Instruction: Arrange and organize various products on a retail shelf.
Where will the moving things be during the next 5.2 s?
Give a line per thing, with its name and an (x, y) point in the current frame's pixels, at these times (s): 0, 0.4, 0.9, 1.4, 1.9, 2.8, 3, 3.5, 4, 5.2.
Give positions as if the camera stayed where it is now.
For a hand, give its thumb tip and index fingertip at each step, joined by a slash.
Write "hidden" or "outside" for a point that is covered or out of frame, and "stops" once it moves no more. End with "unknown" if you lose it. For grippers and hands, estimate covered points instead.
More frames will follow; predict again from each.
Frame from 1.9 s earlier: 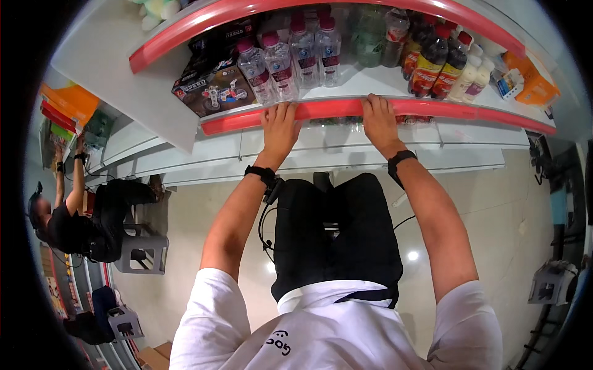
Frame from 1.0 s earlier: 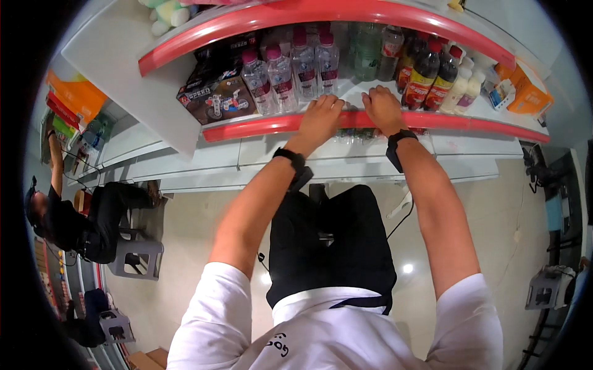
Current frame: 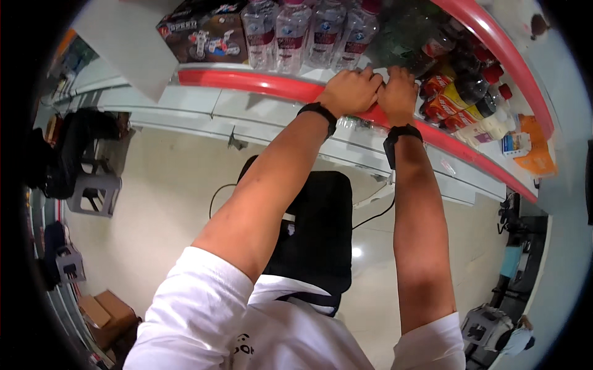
right hand: (382, 82)/(391, 71) (381, 77)/(393, 64) (382, 79)/(393, 64) (381, 78)/(391, 62) (383, 79)/(395, 66) (383, 78)/(397, 61) (383, 79)/(399, 61) (381, 78)/(390, 57) (381, 79)/(387, 58) (382, 79)/(390, 52)

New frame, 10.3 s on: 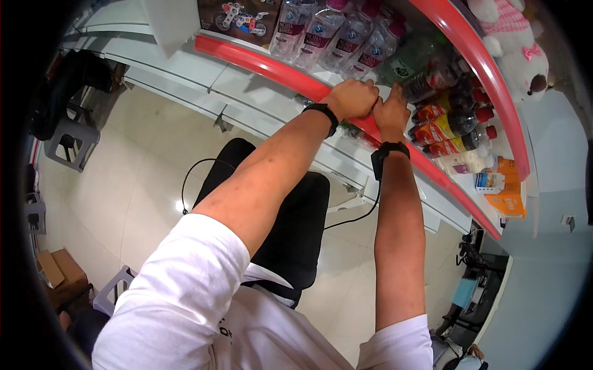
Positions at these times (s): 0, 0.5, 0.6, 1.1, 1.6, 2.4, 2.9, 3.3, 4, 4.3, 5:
left hand: (369, 100)/(368, 92) (371, 99)/(369, 91) (370, 99)/(368, 91) (373, 95)/(370, 87) (394, 85)/(387, 80) (393, 85)/(384, 81) (393, 87)/(382, 87) (393, 89)/(383, 89) (395, 89)/(387, 87) (390, 94)/(384, 88) (395, 103)/(387, 91)
right hand: (379, 94)/(397, 81) (378, 94)/(390, 77) (378, 95)/(389, 77) (378, 94)/(394, 78) (375, 100)/(390, 87) (378, 102)/(390, 88) (377, 101)/(388, 90) (376, 100)/(386, 90) (378, 100)/(386, 90) (373, 98)/(384, 91) (374, 101)/(382, 96)

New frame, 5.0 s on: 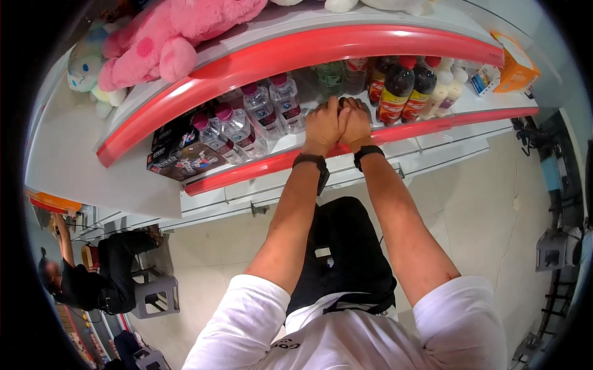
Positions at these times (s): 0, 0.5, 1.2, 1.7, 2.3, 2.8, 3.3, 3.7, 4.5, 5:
left hand: (347, 107)/(334, 104) (348, 106)/(336, 101) (348, 104)/(336, 99) (347, 103)/(334, 100) (346, 103)/(334, 101) (345, 102)/(334, 102) (344, 101)/(332, 101) (343, 101)/(333, 101) (341, 105)/(331, 101) (325, 134)/(327, 126)

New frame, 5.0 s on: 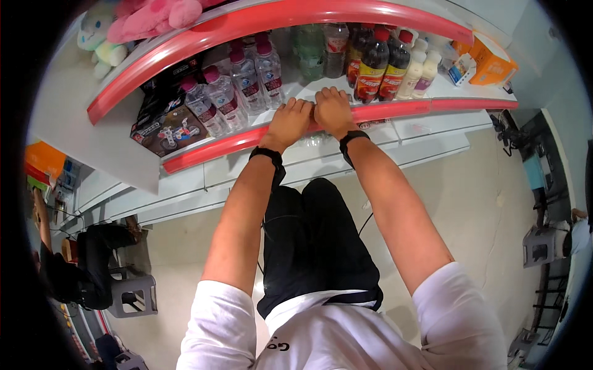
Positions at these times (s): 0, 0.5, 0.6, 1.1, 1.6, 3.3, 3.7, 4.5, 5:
right hand: (317, 104)/(320, 96) (320, 118)/(322, 107) (321, 118)/(322, 106) (321, 109)/(319, 105) (321, 110)/(320, 106) stops

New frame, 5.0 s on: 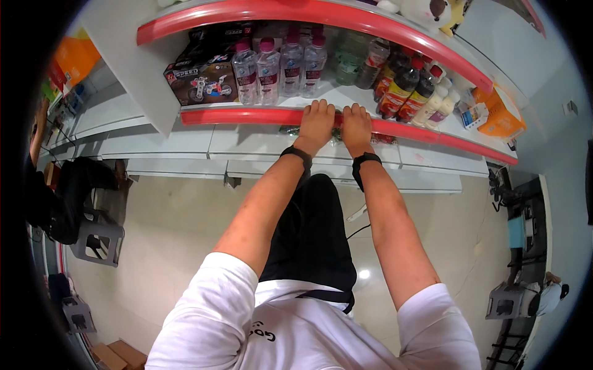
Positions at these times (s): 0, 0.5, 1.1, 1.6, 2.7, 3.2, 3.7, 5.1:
left hand: (326, 120)/(329, 109) (328, 117)/(330, 110) (328, 114)/(327, 109) (323, 110)/(326, 107) (324, 111)/(326, 107) (326, 108)/(327, 108) (324, 107)/(328, 105) (317, 120)/(319, 111)

